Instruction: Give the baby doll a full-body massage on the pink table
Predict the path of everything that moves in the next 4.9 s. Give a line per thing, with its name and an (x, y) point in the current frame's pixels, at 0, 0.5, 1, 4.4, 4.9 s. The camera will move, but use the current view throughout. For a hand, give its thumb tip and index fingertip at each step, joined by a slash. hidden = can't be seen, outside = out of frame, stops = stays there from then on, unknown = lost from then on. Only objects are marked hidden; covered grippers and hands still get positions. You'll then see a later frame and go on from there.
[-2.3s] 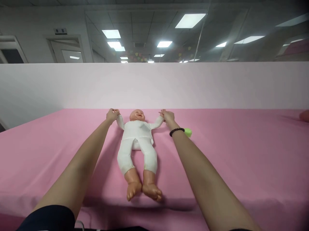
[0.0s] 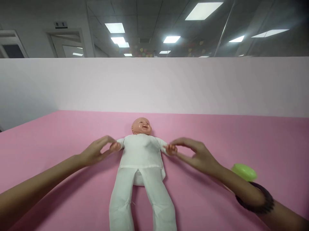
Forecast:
baby doll in white outfit: (141, 164) (141, 162) (140, 162) (144, 183) (142, 168)
left hand: (114, 147)/(118, 145) (124, 129)/(121, 133) (106, 162)/(115, 172) outside (122, 173)/(115, 174)
right hand: (173, 151)/(169, 145) (160, 131)/(160, 132) (178, 177)/(177, 184) unknown

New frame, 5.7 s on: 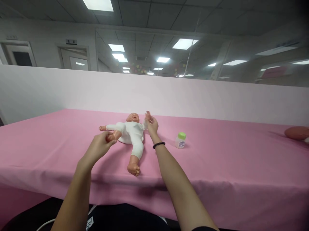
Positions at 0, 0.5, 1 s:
left hand: (116, 140)/(110, 143) (122, 130)/(121, 130) (101, 149)/(98, 153)
right hand: (147, 118)/(147, 116) (136, 125)/(135, 121) (157, 123)/(154, 124)

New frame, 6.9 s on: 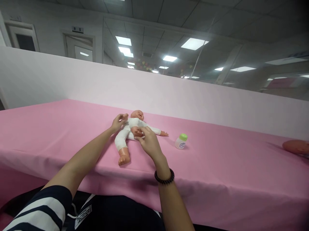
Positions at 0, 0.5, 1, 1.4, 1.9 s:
left hand: (126, 119)/(125, 116) (129, 121)/(130, 119) (118, 115)/(116, 115) (123, 118)/(123, 117) unknown
right hand: (138, 136)/(135, 132) (137, 135)/(134, 132) (154, 160)/(148, 159) (142, 141)/(139, 138) (142, 164)/(145, 161)

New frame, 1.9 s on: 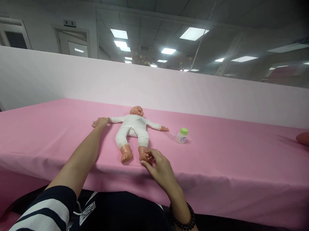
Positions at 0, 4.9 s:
right hand: (143, 161)/(146, 158) (138, 113)/(139, 113)

